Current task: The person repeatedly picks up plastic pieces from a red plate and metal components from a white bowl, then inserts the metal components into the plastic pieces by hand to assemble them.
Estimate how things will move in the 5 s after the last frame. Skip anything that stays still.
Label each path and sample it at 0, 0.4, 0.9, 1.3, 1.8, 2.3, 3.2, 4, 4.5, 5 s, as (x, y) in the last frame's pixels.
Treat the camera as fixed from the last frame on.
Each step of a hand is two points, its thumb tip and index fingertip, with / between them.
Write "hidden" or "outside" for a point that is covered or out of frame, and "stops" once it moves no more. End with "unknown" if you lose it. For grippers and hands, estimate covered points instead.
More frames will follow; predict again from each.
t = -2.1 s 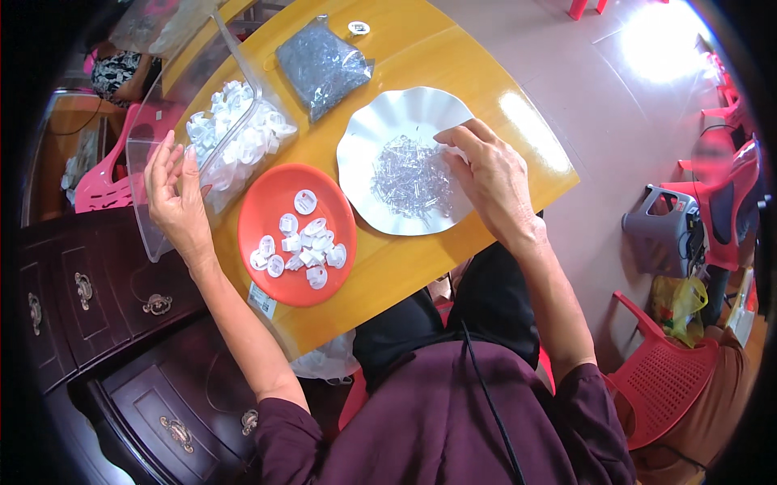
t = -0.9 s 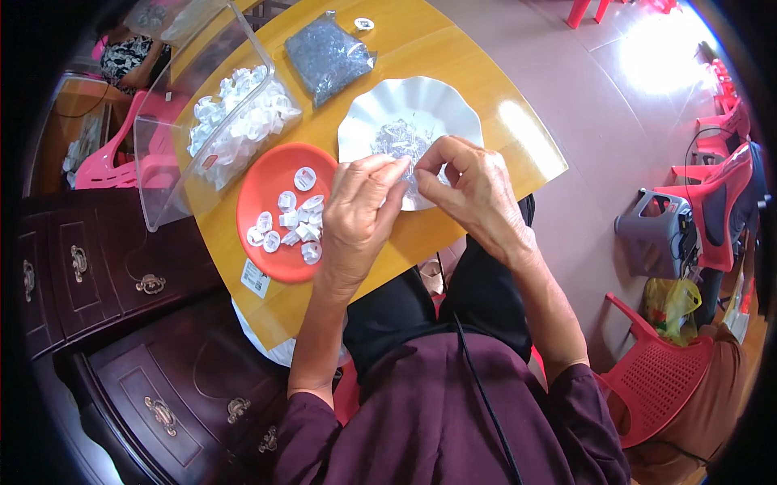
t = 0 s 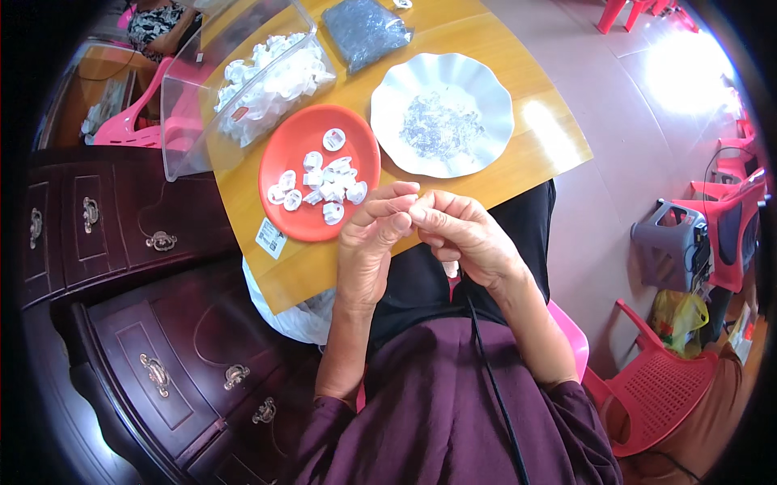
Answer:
white round plastic piece: (334, 139) (334, 139) (334, 139) (334, 140) (348, 146) (381, 205) (391, 215) (397, 217) (405, 218) (412, 224)
thin metal pin: (412, 211) (405, 215) (402, 207) (417, 186) (418, 193) (409, 211) (413, 218) (416, 220) (420, 219) (424, 223)
left hand: (401, 218)/(405, 200) (397, 221)/(399, 211) (394, 209)/(397, 201) (345, 148)/(331, 130) (347, 154)/(340, 130) (371, 220)/(369, 180) (393, 237)/(369, 214) (399, 239)/(383, 224) (401, 238)/(394, 198) (408, 245)/(403, 208)
right hand: (423, 207)/(415, 220) (410, 215)/(408, 219) (409, 212)/(407, 215) (433, 191)/(428, 199) (432, 201)/(429, 203) (418, 220)/(424, 215) (426, 224)/(423, 224) (427, 223)/(426, 222) (432, 222)/(429, 219) (435, 223)/(431, 221)

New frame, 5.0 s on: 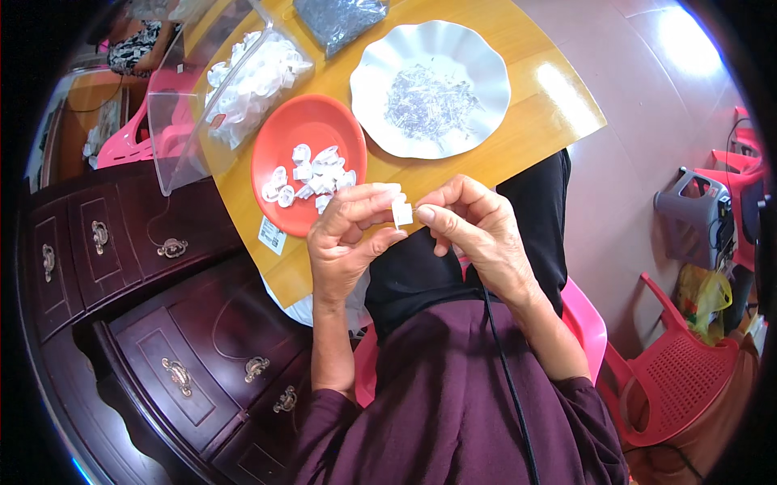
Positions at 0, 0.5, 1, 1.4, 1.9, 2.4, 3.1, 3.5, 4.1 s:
white round plastic piece: (402, 213) (409, 212) (248, 82) hidden hidden hidden hidden hidden hidden
white round plastic piece: (325, 156) (325, 156) (325, 156) (325, 156) (325, 156) (327, 155) (372, 177) (400, 189) (410, 199)
thin metal pin: hidden hidden hidden hidden hidden (458, 66) (407, 169) (415, 182) (424, 194)
left hand: (401, 236)/(389, 197) (409, 233)/(403, 208) (258, 105)/(235, 82) (213, 107)/(201, 86) (298, 139)/(296, 123) (330, 163)/(326, 153) (358, 189)/(362, 175) (375, 194)/(390, 182) (402, 209)/(400, 179)
right hand: (425, 211)/(423, 208) (427, 212)/(426, 211) (452, 128)/(459, 115) (465, 77)/(461, 74) (462, 73)/(458, 69) (466, 65)/(461, 57) (428, 162)/(421, 157) (429, 181)/(423, 175) (439, 194)/(436, 186)

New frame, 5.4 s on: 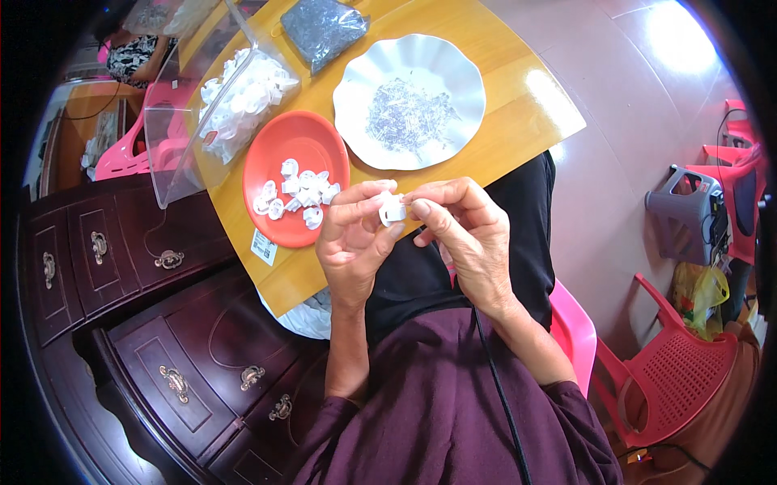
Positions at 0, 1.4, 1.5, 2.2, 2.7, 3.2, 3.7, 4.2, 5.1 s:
white round plastic piece: (392, 211) (405, 199) (395, 186) hidden hidden hidden hidden hidden hidden
thin metal pin: hidden hidden hidden hidden hidden (426, 90) (383, 151) (386, 207) (375, 225)
left hand: (399, 228)/(378, 203) (411, 224)/(402, 199) (399, 209)/(386, 183) (195, 111)/(184, 100) (248, 126)/(244, 110) (335, 153)/(335, 140) (375, 175)/(375, 153) (369, 205)/(371, 202) (310, 205)/(296, 186)
right hand: (419, 205)/(418, 200) (423, 200)/(425, 203) (416, 188)/(416, 191) (438, 106)/(442, 101) (437, 103)/(440, 96) (433, 93)/(436, 95) (387, 143)/(387, 127) (384, 207)/(384, 190) (382, 224)/(383, 226)

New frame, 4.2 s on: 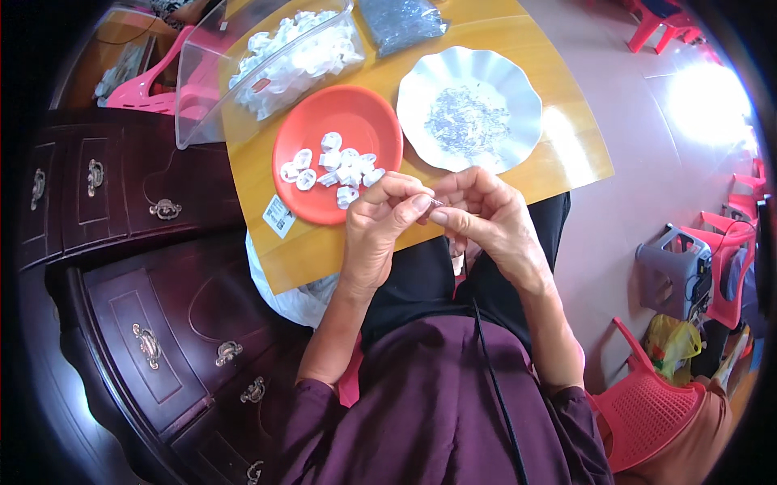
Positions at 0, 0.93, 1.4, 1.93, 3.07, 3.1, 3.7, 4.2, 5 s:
white round plastic piece: (348, 176) (348, 176) (377, 186) (402, 200) (410, 201) (410, 201) (413, 203) (417, 205) (429, 213)
thin metal pin: (436, 204) (413, 220) (405, 218) (422, 205) (427, 206) (427, 205) (430, 206) (436, 207) (443, 212)
left hand: (420, 198)/(422, 195) (341, 186)/(333, 163) (375, 197)/(363, 163) (406, 214)/(390, 192) (426, 216)/(394, 199) (426, 216)/(394, 199) (430, 220)/(401, 196) (420, 222)/(403, 192) (439, 237)/(417, 194)
right hand: (438, 203)/(435, 188) (422, 220)/(419, 222) (415, 228)/(417, 214) (428, 213)/(432, 204) (436, 214)/(437, 206) (437, 213)/(437, 206) (438, 213)/(439, 205) (445, 214)/(445, 206) (456, 213)/(451, 207)

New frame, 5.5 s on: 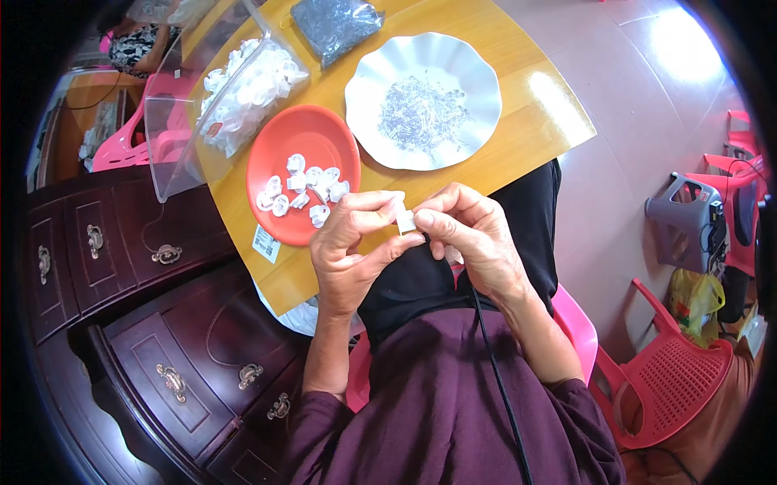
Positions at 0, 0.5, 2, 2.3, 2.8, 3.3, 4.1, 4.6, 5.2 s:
white round plastic piece: (404, 219) (358, 160) hidden hidden hidden hidden hidden hidden hidden
white round plastic piece: (330, 176) (330, 176) (330, 176) (330, 176) (330, 176) (330, 176) (325, 172) (358, 214) (390, 208)
thin metal pin: hidden hidden (457, 100) (408, 165) (387, 229) (382, 231) (396, 233) (393, 226) (408, 213)
left hand: (416, 239)/(396, 214) (357, 169)/(339, 150) (290, 181)/(289, 166) (341, 200)/(341, 183) (376, 235)/(374, 229) (335, 196)/(323, 169) (326, 184)/(329, 162) (348, 227)/(352, 187) (389, 234)/(379, 191)
right hand: (426, 215)/(424, 216) (421, 171)/(421, 170) (468, 103)/(468, 94) (416, 168)/(419, 152) (389, 235)/(392, 225) (391, 233)/(392, 229) (403, 237)/(406, 235) (408, 235)/(411, 228) (418, 220)/(419, 213)

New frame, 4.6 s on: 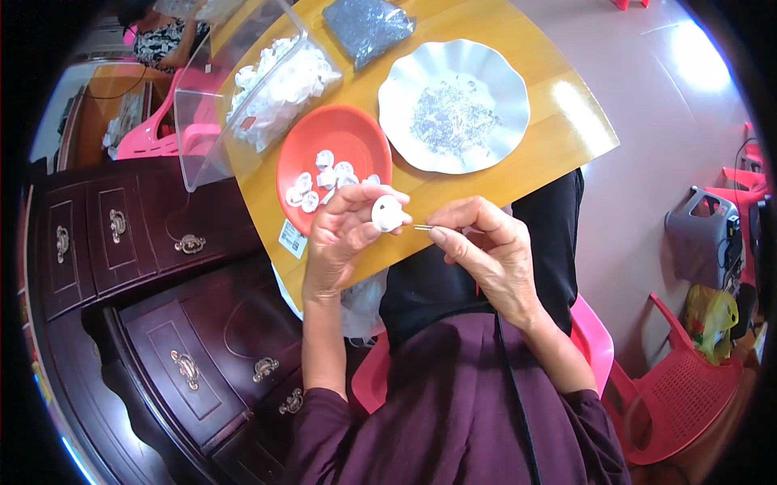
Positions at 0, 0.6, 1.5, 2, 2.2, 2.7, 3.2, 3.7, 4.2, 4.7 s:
white round plastic piece: (387, 213) (419, 209) (420, 215) (419, 217) (420, 216) (424, 217) (434, 221) (443, 225) (443, 224) (267, 88)
thin metal pin: (421, 227) (436, 215) (435, 220) (436, 223) (437, 222) (439, 220) (444, 221) (454, 223) (451, 226) hidden
left hand: (377, 226)/(382, 187) (416, 234)/(408, 192) (415, 238)/(408, 200) (415, 241)/(408, 200) (416, 239)/(408, 200) (419, 240)/(414, 203) (428, 244)/(429, 214) (434, 246)/(437, 214) (436, 245)/(437, 219) (277, 108)/(261, 85)
right hand: (436, 235)/(438, 229) (446, 222)/(446, 215) (443, 228)/(445, 221) (445, 229)/(445, 224) (444, 228)/(446, 222) (445, 226)/(449, 221) (448, 228)/(454, 220) (461, 227)/(462, 222) (455, 230)/(458, 228) (487, 114)/(490, 107)

